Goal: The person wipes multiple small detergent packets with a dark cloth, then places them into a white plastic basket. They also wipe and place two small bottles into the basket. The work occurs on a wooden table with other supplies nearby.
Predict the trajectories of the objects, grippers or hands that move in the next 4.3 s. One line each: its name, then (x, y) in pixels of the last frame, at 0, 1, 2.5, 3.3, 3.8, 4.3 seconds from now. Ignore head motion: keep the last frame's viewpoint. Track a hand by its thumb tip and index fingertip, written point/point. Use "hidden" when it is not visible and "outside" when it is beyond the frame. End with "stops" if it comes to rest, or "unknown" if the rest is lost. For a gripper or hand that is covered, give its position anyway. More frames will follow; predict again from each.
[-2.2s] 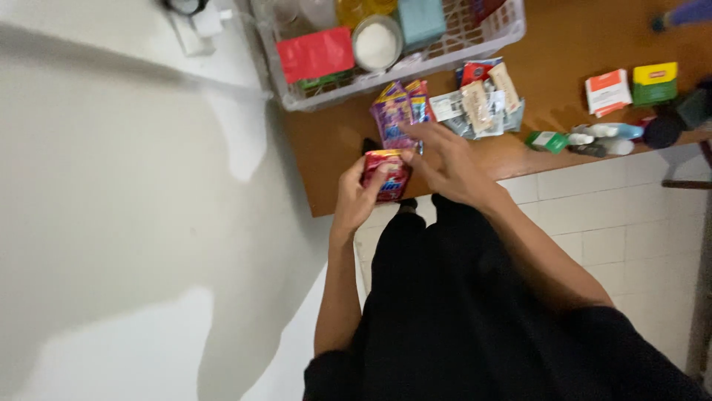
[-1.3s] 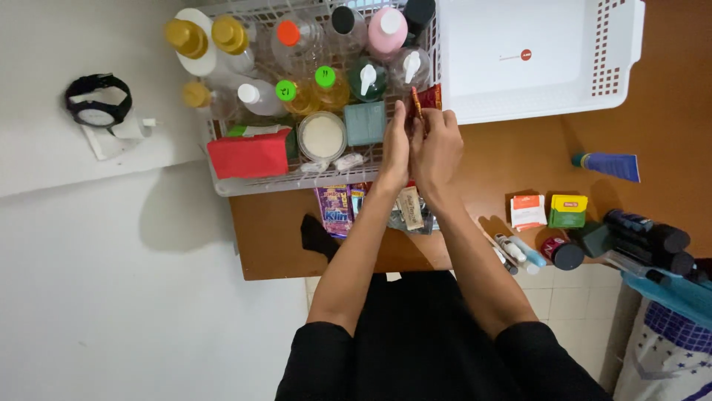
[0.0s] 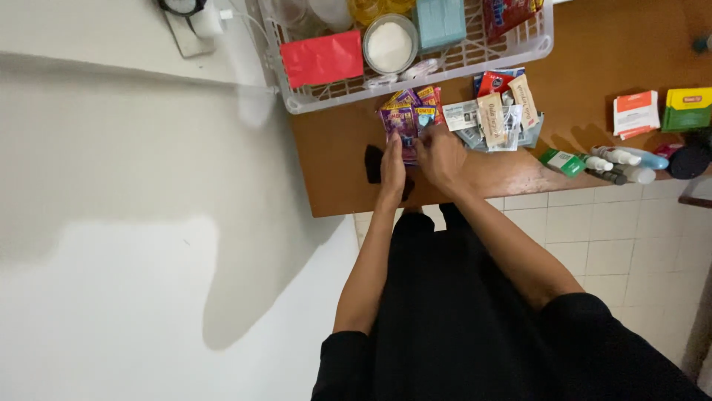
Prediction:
purple detergent packet: (399, 129) (345, 184) (452, 202) (469, 213) (431, 222) (445, 230)
black cloth: (376, 165) (383, 166) (463, 136) (485, 117) (450, 199) (438, 171)
left hand: (395, 137)/(398, 126) (312, 187)/(324, 171) (426, 205)/(462, 167) (462, 222)/(463, 193) (422, 223)/(469, 188) (450, 218)/(485, 174)
right hand: (414, 140)/(423, 139) (396, 185)/(387, 167) (480, 187)/(485, 150) (507, 135)/(490, 136) (470, 225)/(479, 185) (454, 222)/(451, 180)

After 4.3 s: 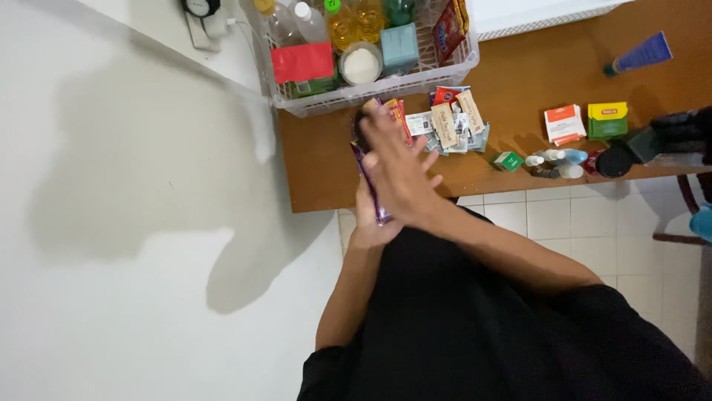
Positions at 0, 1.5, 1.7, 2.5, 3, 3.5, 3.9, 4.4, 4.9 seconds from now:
purple detergent packet: (370, 182) (316, 198) (316, 206) (399, 91) (458, 10) (451, 14) (445, 30) stops
blue detergent packet: (374, 138) (374, 138) (374, 138) (374, 138) (374, 138) (374, 138) (374, 138) (365, 143) (336, 153)
black cloth: (362, 130) (323, 181) (338, 153) (345, 163) stops
left hand: (365, 160)/(402, 132) (284, 190)/(294, 175) (288, 197)/(299, 189) (390, 74)/(387, 66) (449, 3)/(449, 4) (449, 1)/(455, 12) (406, 51)/(411, 45) (366, 154)/(364, 150) (323, 153)/(333, 146)
right hand: (371, 166)/(366, 130) (334, 196)/(310, 175) (345, 173)/(328, 150) (420, 71)/(423, 61) outside outside (425, 86)/(426, 78) (374, 157)/(388, 153) (349, 158)/(357, 159)

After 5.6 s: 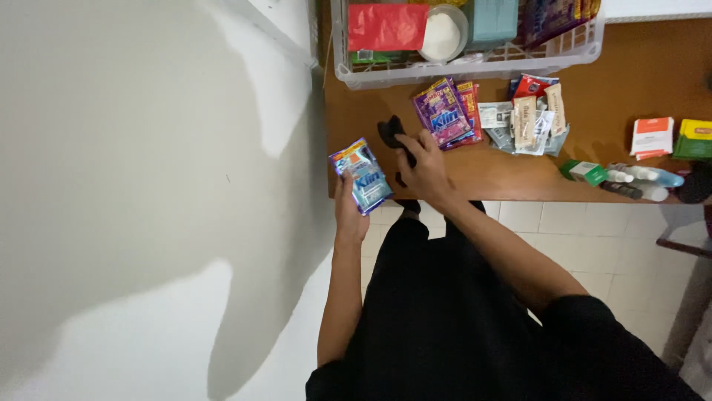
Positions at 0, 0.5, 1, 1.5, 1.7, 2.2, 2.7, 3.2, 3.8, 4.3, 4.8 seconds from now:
blue detergent packet: (362, 176) (469, 152) (487, 165) (490, 182) (482, 168) (509, 177) (479, 201) (465, 221) (467, 219) (450, 206) (446, 196)
black cloth: (395, 137) (423, 158) (501, 132) (501, 129) (465, 163) (472, 132) (484, 132) (465, 171) (471, 151) (460, 174) (465, 155)
left hand: (345, 173)/(351, 161) (432, 165)/(456, 145) (508, 191)/(507, 151) (493, 187)/(494, 156) (471, 187)/(489, 155) (451, 196)/(492, 172) (470, 196)/(480, 178) (458, 190)/(503, 161) (460, 190)/(524, 164) (442, 185)/(491, 169) (454, 186)/(507, 154)
right hand: (400, 153)/(396, 137) (460, 198)/(454, 164) (547, 186)/(556, 145) (536, 202)/(547, 154) (508, 220)/(509, 184) (488, 204)/(488, 168) (530, 147)/(515, 147) (496, 221)/(493, 193) (496, 229)/(490, 180) (493, 240)/(488, 221) (474, 228)/(480, 198)

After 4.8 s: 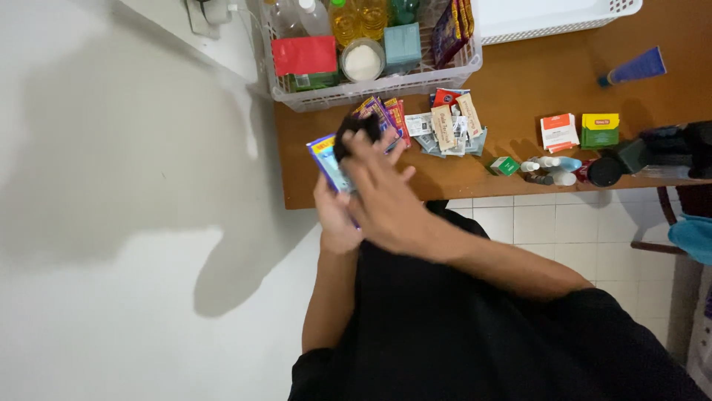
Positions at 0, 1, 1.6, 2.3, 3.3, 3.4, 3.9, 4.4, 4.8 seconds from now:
blue detergent packet: (332, 167) (365, 160) (310, 165) (318, 169) (462, 21) (463, 19) (444, 40) stops
black cloth: (355, 135) (401, 182) (327, 164) (353, 152) stops
left hand: (328, 154)/(369, 122) (329, 154)/(347, 142) (266, 169)/(288, 153) (279, 152)/(292, 154) outside/(456, 5) outside/(469, 7) (451, 1)/outside (366, 129)/(365, 127) (360, 131)/(367, 128)
right hand: (350, 189)/(351, 162) (386, 156)/(384, 157) (326, 188)/(303, 174) (341, 137)/(334, 125) outside outside (474, 3)/outside (387, 122)/(394, 108) (381, 124)/(387, 119)

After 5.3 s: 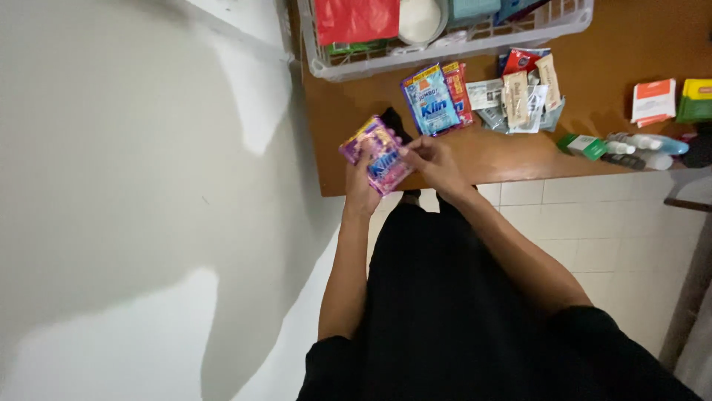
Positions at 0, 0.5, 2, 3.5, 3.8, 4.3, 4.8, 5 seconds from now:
purple detergent packet: (378, 155) (354, 173) (483, 147) (444, 188) (445, 183) (449, 169) (411, 145) (356, 159)
black cloth: (394, 123) (399, 132) (446, 146) (396, 110) (399, 111) (465, 92) (434, 118) (424, 127)
left hand: (365, 141)/(379, 130) (321, 162)/(349, 148) (453, 150)/(507, 131) (497, 182)/(511, 130) (460, 166)/(459, 120) (432, 156)/(440, 142) (362, 157)/(380, 136) (323, 167)/(334, 151)
right hand: (403, 155)/(404, 152) (400, 138)/(401, 132) (509, 220)/(483, 191) (458, 142)/(454, 117) (468, 178)/(459, 129) (542, 97)/(543, 91) (393, 180)/(380, 142) (401, 163)/(384, 124)

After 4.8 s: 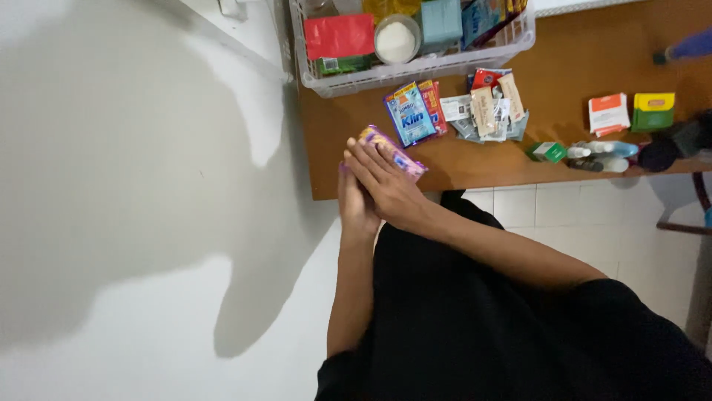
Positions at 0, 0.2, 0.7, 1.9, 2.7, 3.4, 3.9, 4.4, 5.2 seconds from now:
purple detergent packet: (389, 156) (344, 171) (347, 165) (494, 8) (473, 26) stops
blue detergent packet: (411, 115) (411, 115) (411, 115) (411, 115) (406, 114) (347, 163) (349, 174) (382, 140) (452, 142)
black cloth: (415, 136) (409, 145) (395, 164) (408, 187) (408, 187) (400, 164) (396, 156) (417, 159) (408, 142)
left hand: (342, 163)/(359, 146) (309, 174)/(321, 162) (325, 155)/(337, 154) outside (401, 127)/(399, 125) (335, 157)/(346, 153) (322, 164)/(345, 156) (340, 141)/(383, 130) (413, 142)/(453, 121)
right hand: (369, 181)/(354, 146) (380, 171)/(363, 136) (385, 150)/(386, 126) outside (420, 123)/(429, 106) (380, 155)/(386, 147) (383, 153)/(382, 138) (393, 181)/(370, 164) (466, 178)/(443, 137)

